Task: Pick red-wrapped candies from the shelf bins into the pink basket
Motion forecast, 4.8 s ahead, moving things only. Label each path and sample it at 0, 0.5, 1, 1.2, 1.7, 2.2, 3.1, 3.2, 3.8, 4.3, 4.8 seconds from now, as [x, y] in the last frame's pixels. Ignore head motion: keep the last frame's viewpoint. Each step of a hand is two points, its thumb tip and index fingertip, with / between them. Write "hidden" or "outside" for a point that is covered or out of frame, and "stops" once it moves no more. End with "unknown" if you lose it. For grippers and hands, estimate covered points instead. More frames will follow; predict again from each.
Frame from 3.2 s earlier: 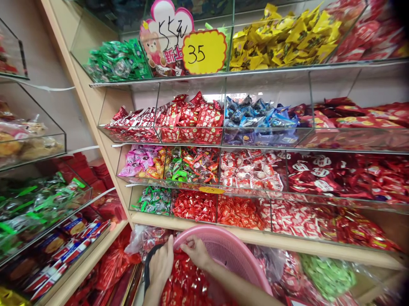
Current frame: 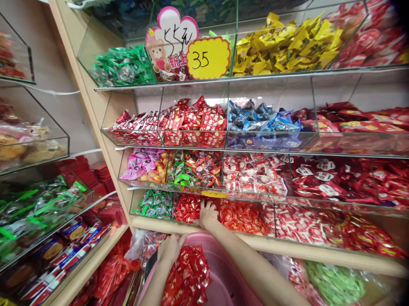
pink plastic basket: [200, 278] [201, 280] [201, 281] [201, 280] [203, 280] [204, 281] [203, 284] [204, 284] stops
handful of red-wrapped candies: hidden hidden hidden hidden [205, 210] [204, 214] [202, 221] [195, 239] [189, 257] hidden hidden
right hand: [194, 224]/[203, 201] [191, 219]/[202, 203] [195, 222]/[201, 204] [195, 221]/[200, 204] [204, 219]/[200, 207] unknown

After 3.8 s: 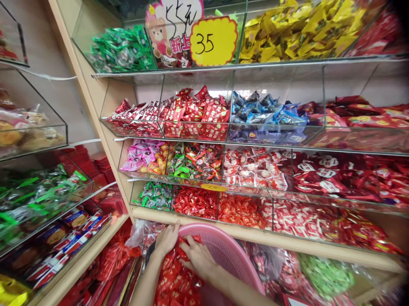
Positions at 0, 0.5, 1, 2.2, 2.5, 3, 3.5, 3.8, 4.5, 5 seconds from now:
right hand: [182, 262]/[180, 250] [182, 257]/[180, 243] [181, 252]/[182, 237] [206, 247]/[204, 239] [205, 247]/[204, 236] [208, 247]/[205, 231] [207, 246]/[203, 231] [208, 242]/[203, 234] [218, 287]/[214, 296] [196, 214]/[195, 202]

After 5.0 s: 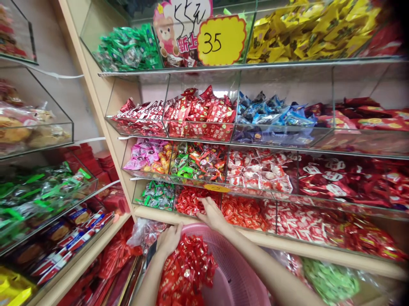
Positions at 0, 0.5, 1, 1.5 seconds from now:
right hand: [199, 214]/[198, 203] [192, 212]/[199, 197] [203, 201]/[201, 197] [204, 202]/[202, 200]

